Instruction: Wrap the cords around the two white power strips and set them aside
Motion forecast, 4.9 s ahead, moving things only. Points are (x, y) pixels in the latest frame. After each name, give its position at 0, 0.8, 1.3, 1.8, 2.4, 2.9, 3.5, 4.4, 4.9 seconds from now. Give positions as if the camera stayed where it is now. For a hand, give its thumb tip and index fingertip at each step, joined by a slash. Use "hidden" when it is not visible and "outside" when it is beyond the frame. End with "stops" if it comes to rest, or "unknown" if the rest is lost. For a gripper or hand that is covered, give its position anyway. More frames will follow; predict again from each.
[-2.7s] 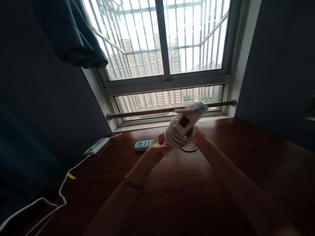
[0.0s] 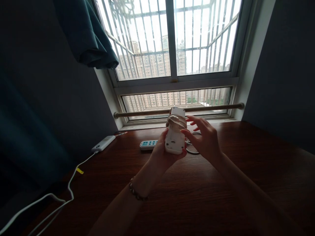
large white power strip: (176, 130) (178, 123) (177, 120) (175, 121) (177, 131) (226, 141) (300, 150) (302, 157) (297, 153)
left hand: (170, 129)/(181, 131) (173, 131)/(180, 126) (180, 139)/(175, 122) (172, 133)/(182, 129) (185, 140)/(188, 137) (209, 169)/(203, 159) (212, 174)/(209, 167) (213, 179)/(210, 173) (210, 177)/(207, 171)
right hand: (183, 132)/(186, 118) (180, 138)/(188, 116) (182, 134)/(192, 112) (179, 139)/(192, 114) (182, 155)/(183, 145) (232, 159)/(237, 152) (313, 170)/outside outside (314, 166)/outside

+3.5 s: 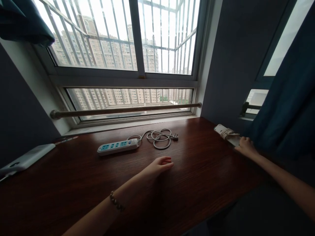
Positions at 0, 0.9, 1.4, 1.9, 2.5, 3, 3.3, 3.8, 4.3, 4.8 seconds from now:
large white power strip: (229, 136) (230, 140) (228, 138) (223, 140) stops
white power strip with blue sockets: (118, 147) (118, 147) (118, 147) (114, 149) (115, 147) (115, 148) (116, 148) (118, 148) (106, 148) (106, 148)
left hand: (174, 165)/(173, 159) (175, 170)/(174, 165) (173, 168)/(172, 163) (134, 143)/(131, 135) (124, 149)/(120, 140) (124, 150)/(121, 142) (125, 150)/(122, 142) (132, 150)/(130, 142) (137, 144)/(136, 135) (150, 136)/(153, 135)
right hand: (235, 147)/(241, 141) (237, 147)/(243, 143) (235, 145)/(242, 140) (200, 143)/(203, 140) (159, 149)/(160, 144) (176, 138)/(176, 135) (176, 134)/(176, 134) (175, 136)/(175, 133) (176, 118)/(177, 114) (186, 98)/(190, 91)

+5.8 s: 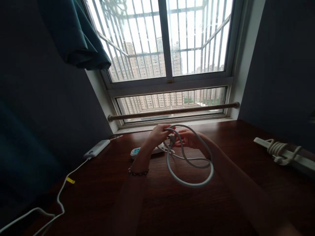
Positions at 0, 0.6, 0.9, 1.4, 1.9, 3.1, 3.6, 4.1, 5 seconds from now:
left hand: (175, 131)/(176, 130) (174, 131)/(174, 137) (174, 129)/(173, 134) (167, 129)/(167, 129) (179, 129)/(179, 132) (141, 118)/(142, 116) unknown
right hand: (175, 135)/(173, 136) (178, 131)/(179, 131) (174, 137)/(178, 135) (203, 124)/(197, 123) (243, 98)/(251, 98) (255, 99)/(254, 97) outside (294, 96)/(292, 88) (186, 130)/(182, 130)

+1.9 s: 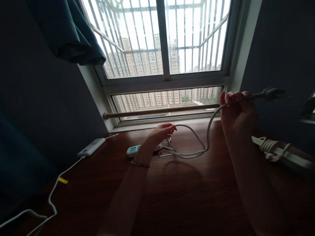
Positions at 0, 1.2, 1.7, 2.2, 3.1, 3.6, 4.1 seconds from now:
white power strip with blue sockets: (139, 149) (139, 149) (139, 149) (139, 149) (139, 149) (135, 146) (125, 175)
left hand: (176, 127)/(176, 130) (136, 116)/(138, 114) unknown
right hand: (238, 97)/(246, 97) (249, 98)/(248, 96) (309, 112)/(309, 106) (285, 96)/(284, 88) (182, 128)/(179, 128) (206, 112)/(207, 110) (240, 99)/(239, 99)

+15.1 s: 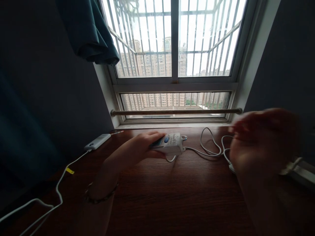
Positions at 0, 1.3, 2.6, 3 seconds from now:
white power strip with blue sockets: (161, 143) (178, 154) (183, 145) (174, 131)
left hand: (167, 156)/(171, 138) (180, 171)/(185, 162) (174, 154)/(177, 133) (173, 141)/(166, 129)
right hand: (240, 120)/(245, 112) (230, 108)/(222, 111) (190, 132)/(187, 136) (174, 144)/(174, 145)

